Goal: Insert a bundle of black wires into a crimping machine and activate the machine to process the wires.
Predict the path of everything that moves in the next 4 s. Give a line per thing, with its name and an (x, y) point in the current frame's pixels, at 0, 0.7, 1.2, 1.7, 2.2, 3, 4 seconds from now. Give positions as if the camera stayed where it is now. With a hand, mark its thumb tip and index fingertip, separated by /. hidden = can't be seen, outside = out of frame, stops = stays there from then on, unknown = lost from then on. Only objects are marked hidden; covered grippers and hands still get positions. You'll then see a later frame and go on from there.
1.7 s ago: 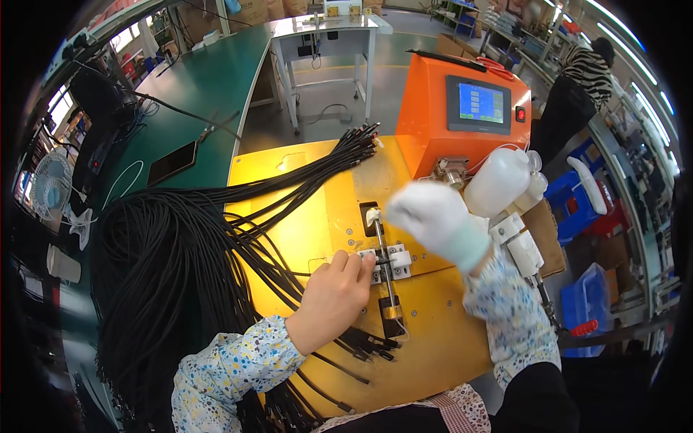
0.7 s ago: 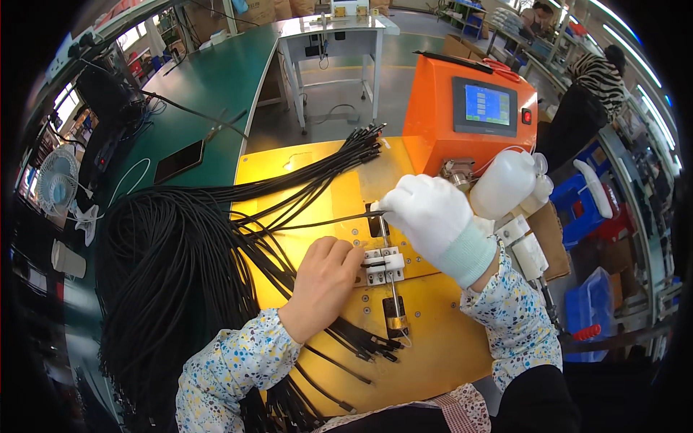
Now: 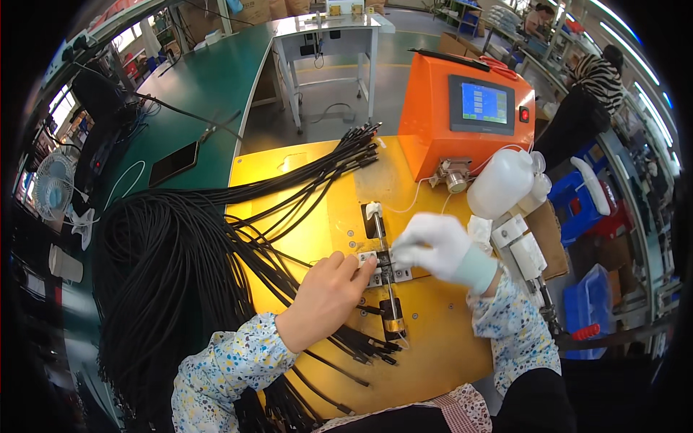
black cable with connector: (304, 264) (301, 264) (304, 272) (328, 296) (332, 320) (346, 322) (337, 301)
black cable with connector: hidden hidden (321, 194) (302, 220) stops
left hand: (355, 286)/(370, 261) (355, 302)/(372, 267) (343, 277)/(356, 259) (356, 317)/(359, 307) (357, 341)/(355, 338) (365, 340)/(365, 334) (367, 326)/(368, 322)
right hand: (403, 259)/(402, 251) (349, 150)/(347, 149) (394, 181)/(389, 172) (414, 290)/(412, 271) (476, 251)/(477, 248) (424, 252)/(432, 253) (409, 339)/(423, 333)

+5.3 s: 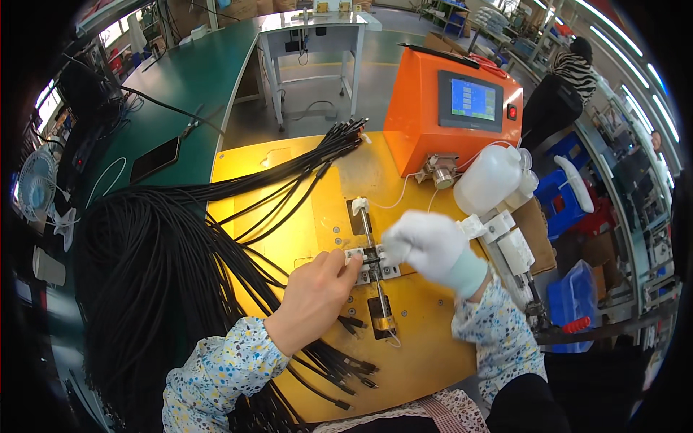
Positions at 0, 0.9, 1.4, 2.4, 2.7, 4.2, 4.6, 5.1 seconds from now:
black cable with connector: (290, 275) (281, 270) (277, 264) hidden hidden hidden hidden hidden
black cable with connector: (287, 218) (291, 219) (307, 221) (280, 268) (279, 266) hidden hidden hidden
black cable with connector: hidden hidden hidden (240, 206) (237, 200) (280, 249) stops
left hand: (340, 282)/(358, 259) (336, 283)/(352, 258) (329, 286)/(335, 274) (340, 310)/(356, 261) (338, 299)/(356, 262) (339, 279)/(357, 260) (339, 284)/(358, 258) (338, 286)/(356, 258)
right hand: (390, 254)/(393, 247) (345, 196)/(349, 193) (369, 207)/(375, 201) (291, 191)/(292, 188) (290, 177)/(287, 172) (374, 263)/(383, 256) (368, 206)/(372, 201) (301, 188)/(303, 184)

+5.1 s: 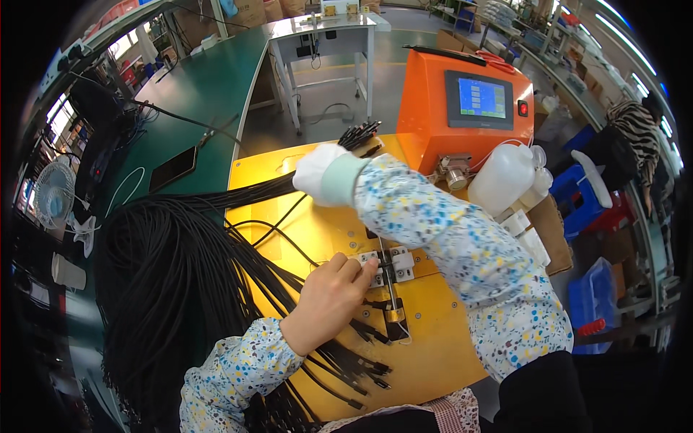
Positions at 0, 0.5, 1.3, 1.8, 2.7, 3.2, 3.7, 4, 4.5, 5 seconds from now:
black cable with connector: (286, 215) (309, 221) (314, 259) (303, 271) (296, 271) (300, 272) (302, 278) (301, 282) stops
left hand: (355, 287)/(373, 260) (347, 275)/(356, 257) (360, 318)/(367, 304) (368, 278)/(361, 277) (375, 274)/(371, 274) (373, 277)/(369, 278) (353, 287)/(372, 264) (353, 287)/(370, 263) (352, 287)/(366, 263) (347, 276)/(352, 264)
right hand: (319, 192)/(321, 188) (365, 203)/(367, 198) (405, 262)/(405, 258) (398, 268)/(401, 265) (398, 271)/(401, 267) (396, 274)/(399, 269) (400, 266)/(400, 259) (397, 185)/(393, 186) (377, 170)/(378, 171) (396, 166)/(392, 162)

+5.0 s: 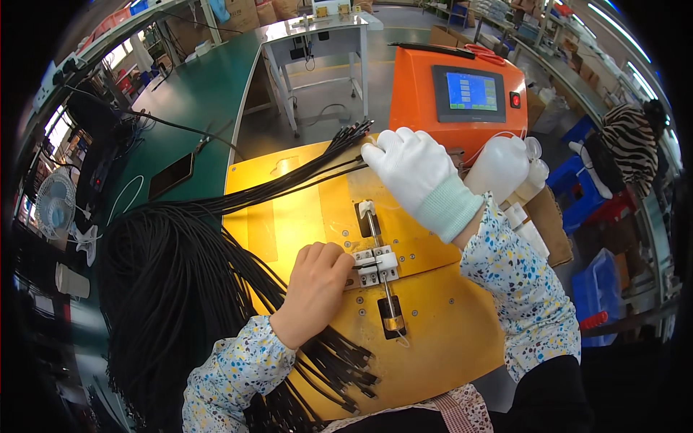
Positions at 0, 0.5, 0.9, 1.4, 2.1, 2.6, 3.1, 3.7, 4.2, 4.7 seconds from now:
black cable with connector: (329, 176) (288, 266) (292, 274) (296, 275) (297, 270) hidden hidden hidden hidden hidden
black cable with connector: (330, 169) (307, 215) (307, 215) (302, 231) (307, 212) (291, 265) (295, 278) (298, 278) (295, 277) hidden
black cable with connector: hidden hidden hidden hidden hidden hidden hidden (305, 169) (300, 166) (326, 183)
left hand: (342, 276)/(347, 264) (358, 283)/(363, 269) (357, 279)/(367, 259) (349, 285)/(363, 257) (346, 286)/(363, 258) (341, 313)/(365, 292) (352, 279)/(367, 259) (352, 287)/(369, 257) (349, 284)/(365, 254) (338, 293)/(349, 275)
right hand: (386, 165)/(381, 161) (383, 274)/(384, 263) (386, 272)/(383, 262) (357, 220)/(358, 218) (404, 210)/(404, 202) (398, 248)/(405, 236) (391, 264)/(392, 257) (343, 153)/(340, 147) (345, 146)/(344, 145) (391, 181)/(391, 174)

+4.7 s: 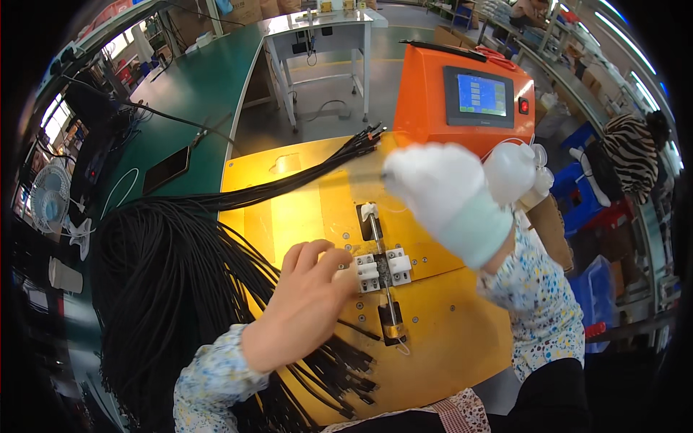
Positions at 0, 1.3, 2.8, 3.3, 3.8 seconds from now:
black cable with connector: (330, 184) (303, 273) hidden hidden hidden
black cable with connector: hidden (306, 177) (294, 266) (303, 269) (302, 269)
left hand: (339, 298)/(351, 280) (356, 292)/(367, 260) (364, 281)/(373, 257) (353, 289)/(367, 260) (356, 289)/(366, 260)
right hand: (398, 184)/(399, 177) (357, 154)/(357, 154) (392, 273)/(389, 263) (381, 178)/(381, 176) (365, 149)/(365, 150)

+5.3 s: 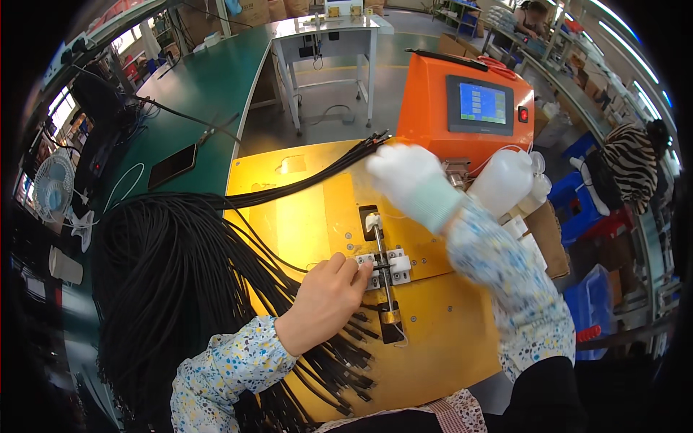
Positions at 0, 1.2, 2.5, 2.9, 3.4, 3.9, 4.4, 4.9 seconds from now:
black cable with connector: hidden (322, 217) (295, 275) (297, 272) (295, 276) hidden hidden hidden
black cable with connector: hidden hidden hidden (330, 165) (330, 167) (308, 291) (300, 282) (303, 285)
left hand: (352, 290)/(366, 265) (344, 305)/(359, 286) (348, 291)/(365, 266) (357, 314)/(372, 269) (345, 276)/(359, 256) (387, 309)/(387, 248) (361, 279)/(373, 263) (354, 289)/(366, 262)
right hand: (382, 181)/(381, 175) (400, 214)/(403, 205) (383, 163)/(382, 161) (382, 141)/(380, 142) (391, 129)/(389, 126) (379, 301)/(361, 291) (400, 267)/(396, 262) (400, 202)/(400, 204)

